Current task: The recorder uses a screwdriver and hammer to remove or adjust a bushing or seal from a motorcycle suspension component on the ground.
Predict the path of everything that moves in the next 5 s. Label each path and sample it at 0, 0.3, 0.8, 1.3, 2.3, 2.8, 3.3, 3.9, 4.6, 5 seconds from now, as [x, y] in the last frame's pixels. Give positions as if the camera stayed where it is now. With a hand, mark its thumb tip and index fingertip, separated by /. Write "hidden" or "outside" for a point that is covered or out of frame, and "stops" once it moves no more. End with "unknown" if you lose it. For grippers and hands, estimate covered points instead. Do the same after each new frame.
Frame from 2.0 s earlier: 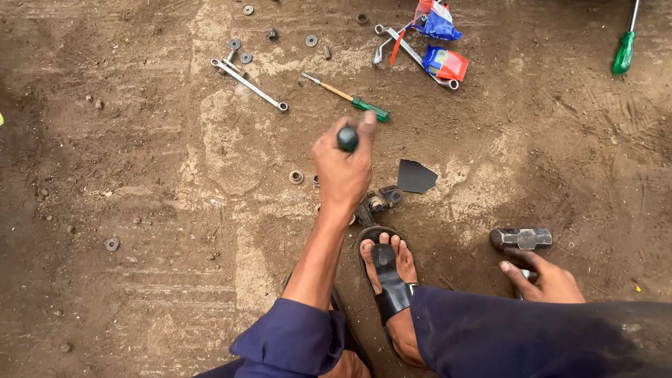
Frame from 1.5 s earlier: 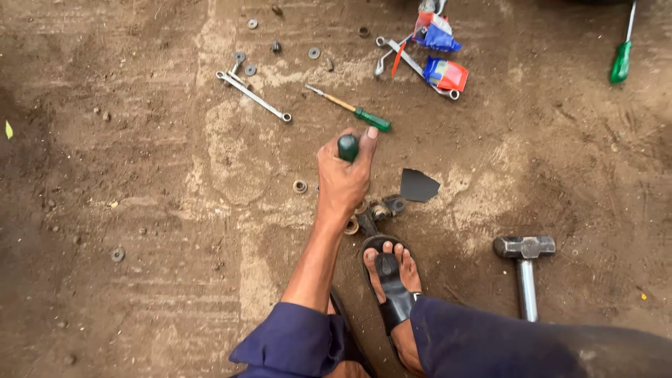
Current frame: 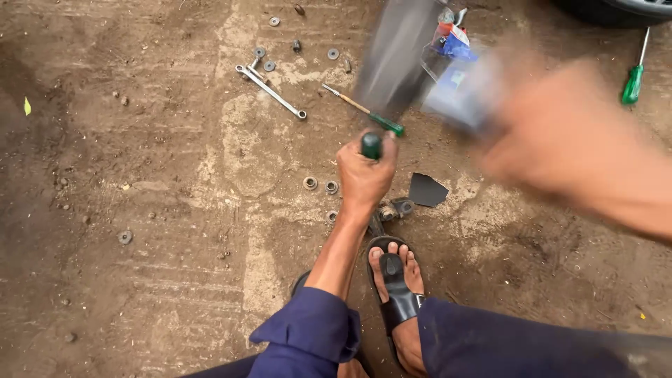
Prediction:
large green-handled screwdriver: [371, 149] [319, 114] [302, 191] [352, 189] [456, 178] [521, 170] outside outside outside outside
steel-handled hammer: [462, 94] [533, 147] [528, 255] [527, 269] stops
dark metal suspension link arm: [376, 226] [376, 226] [376, 226] [376, 208] [382, 176] [359, 140] [511, 183] hidden hidden hidden
left hand: [388, 141]/[384, 158] [353, 102]/[341, 120] [336, 164]/[326, 161] [364, 194]/[357, 190] [382, 165]/[381, 158] [356, 132]/[355, 130] [416, 94]/[446, 104] [432, 75]/[483, 150] [447, 95]/[493, 155] [480, 94]/[509, 162]
right hand: [453, 168]/[462, 127] [499, 187]/[521, 162] [527, 281]/[545, 269] [446, 238]/[450, 227] [394, 195]/[386, 194] [509, 199]/[497, 204] outside outside [654, 202]/[601, 168] [629, 222]/[613, 187]

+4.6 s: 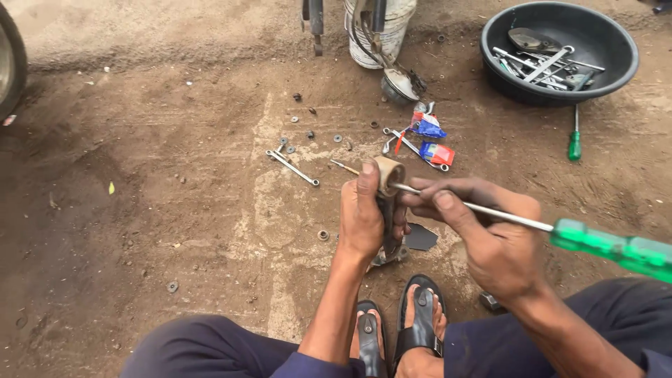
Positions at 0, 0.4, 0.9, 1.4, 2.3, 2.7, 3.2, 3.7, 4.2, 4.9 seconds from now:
large green-handled screwdriver: [544, 227] [526, 251] [504, 285] [569, 193] [499, 276] [564, 198] [573, 232] [555, 186] [593, 200] [527, 270]
dark metal suspension link arm: [388, 210] [403, 210] [408, 217] [405, 207] [403, 217] [421, 224] [419, 213] [432, 199] [417, 222] [409, 224]
left hand: [368, 165]/[409, 194] [380, 164]/[418, 197] [394, 157]/[424, 208] [401, 164]/[414, 212] [383, 159]/[419, 185] [409, 172]/[434, 195] [406, 175]/[429, 167] [402, 181]/[425, 157] [400, 169]/[434, 179] [387, 165]/[423, 186]
right hand: [441, 197]/[424, 188] [440, 208]/[429, 194] [454, 218]/[433, 203] [462, 181]/[454, 172] [451, 220]/[428, 205] [471, 187]/[466, 175] [478, 190]/[471, 178] [493, 174]/[476, 173] [489, 197]/[475, 184] [441, 216]/[433, 208]

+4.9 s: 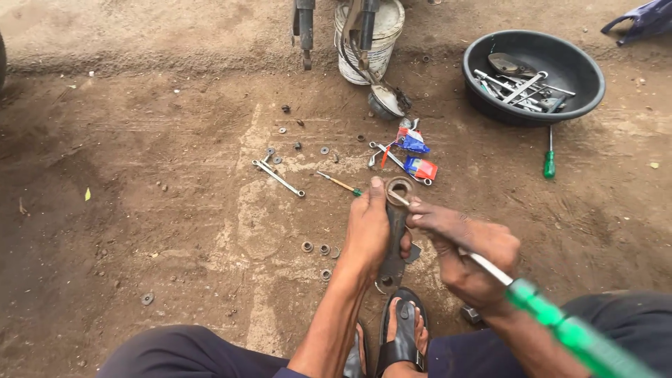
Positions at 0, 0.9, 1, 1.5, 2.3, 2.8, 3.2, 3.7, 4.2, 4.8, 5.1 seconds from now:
large green-handled screwdriver: [507, 281] [471, 276] [474, 275] [479, 246] [536, 201] [540, 176] [531, 180] [530, 175] [504, 217] [459, 279] [494, 246]
dark metal suspension link arm: [395, 235] [398, 239] [397, 238] [398, 235] [389, 218] [391, 217] [396, 220] [392, 217] [400, 227] [383, 233] [373, 228]
left hand: [375, 178]/[409, 199] [369, 185]/[397, 198] [368, 186]/[396, 199] [374, 184]/[400, 194] [378, 181]/[388, 174] [379, 181]/[393, 172] [391, 185]/[398, 177] [381, 186]/[389, 172] [382, 192]/[387, 183] [360, 180]/[381, 194] [362, 179]/[373, 183]
right hand: [426, 228]/[418, 219] [415, 224]/[407, 214] [413, 221]/[405, 209] [417, 205]/[412, 194] [444, 192]/[439, 188] [445, 187]/[440, 183] [452, 189]/[446, 183] [443, 184]/[442, 181] [425, 197]/[431, 191] [408, 221]/[410, 220] [413, 216]/[420, 221]

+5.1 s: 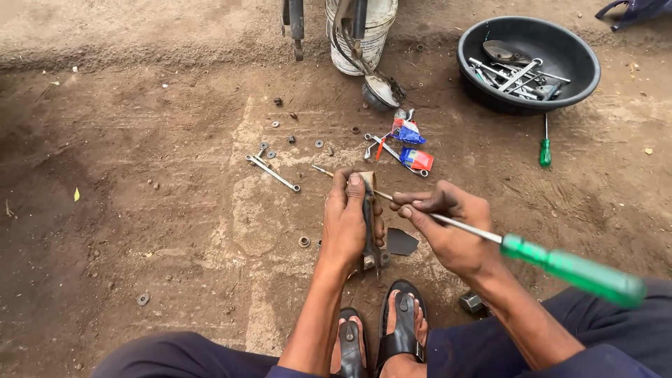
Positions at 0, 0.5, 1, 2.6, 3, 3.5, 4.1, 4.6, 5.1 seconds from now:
large green-handled screwdriver: [496, 238] [519, 224] [512, 239] [501, 258] [564, 246] [578, 242] [590, 223] [577, 238] [571, 249]
dark metal suspension link arm: [370, 223] [365, 229] [371, 225] [409, 227] [413, 235] [413, 235] [408, 247] [412, 242] [423, 242]
left hand: [357, 172]/[369, 176] [365, 177]/[377, 180] [361, 180]/[375, 176] [374, 170]/[409, 163] [377, 170]/[421, 179] [386, 167]/[424, 173] [399, 175]/[440, 205] [388, 171]/[437, 192] [392, 175]/[439, 186]
right hand: [411, 210]/[419, 214] [421, 209]/[440, 211] [415, 206]/[431, 213] [462, 239]/[459, 213] [473, 212]/[489, 222] [481, 209]/[502, 218] [463, 220]/[483, 220] [468, 204]/[494, 208] [471, 207]/[495, 217]

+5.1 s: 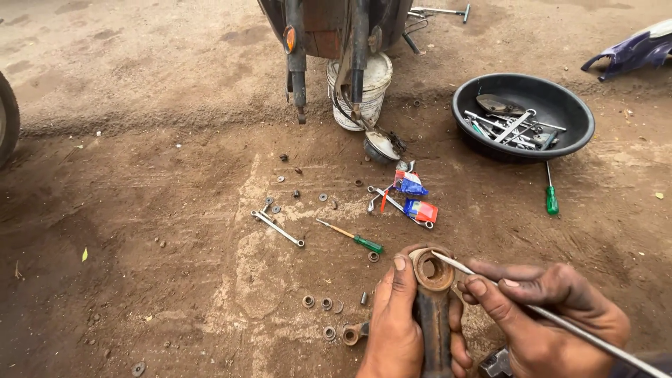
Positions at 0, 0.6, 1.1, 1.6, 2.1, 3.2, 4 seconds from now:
large green-handled screwdriver: [595, 340] [622, 292] [606, 324] [567, 347] [612, 316] [501, 324] [558, 325]
dark metal suspension link arm: [435, 325] [422, 335] [414, 332] [417, 314] [403, 299] [396, 293] [397, 267]
left hand: [398, 253]/[447, 262] [415, 254]/[458, 283] [401, 250]/[435, 272] [396, 244]/[423, 245] [402, 255]/[402, 234] [381, 267]/[416, 259] [434, 254]/[404, 224]
right hand: [482, 286]/[508, 299] [485, 298]/[509, 298] [482, 281]/[506, 284] [465, 272]/[485, 287] [495, 272]/[508, 275] [502, 282]/[496, 295] [498, 284]/[506, 284]

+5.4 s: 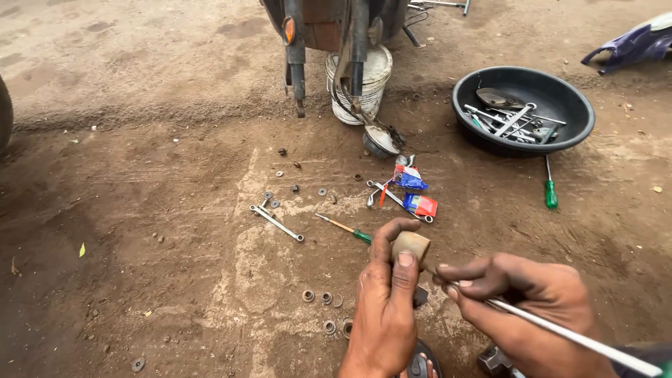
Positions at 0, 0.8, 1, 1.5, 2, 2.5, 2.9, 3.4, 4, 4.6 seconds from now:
large green-handled screwdriver: [598, 347] [594, 357] [594, 328] [609, 328] outside outside [577, 331] [534, 368] [623, 332] [639, 306]
dark metal suspension link arm: [410, 278] [414, 281] [407, 285] [402, 319] [393, 329] [394, 325] [395, 319] [407, 315] [405, 331] [411, 343]
left hand: [402, 247]/[414, 228] [403, 245]/[414, 231] [398, 248]/[407, 230] [409, 248]/[415, 251] [411, 258]/[420, 276] [410, 256]/[421, 272] [394, 248]/[404, 246] [380, 246]/[400, 243] [392, 249]/[427, 284] [415, 260]/[451, 307]
right hand: [465, 301]/[477, 299] [460, 295]/[475, 299] [456, 290]/[480, 294] [461, 287]/[475, 292] [461, 308]/[462, 301] [458, 299]/[463, 295] [433, 289]/[454, 294] [434, 287]/[449, 300] [460, 284]/[484, 293] [487, 296]/[511, 294]

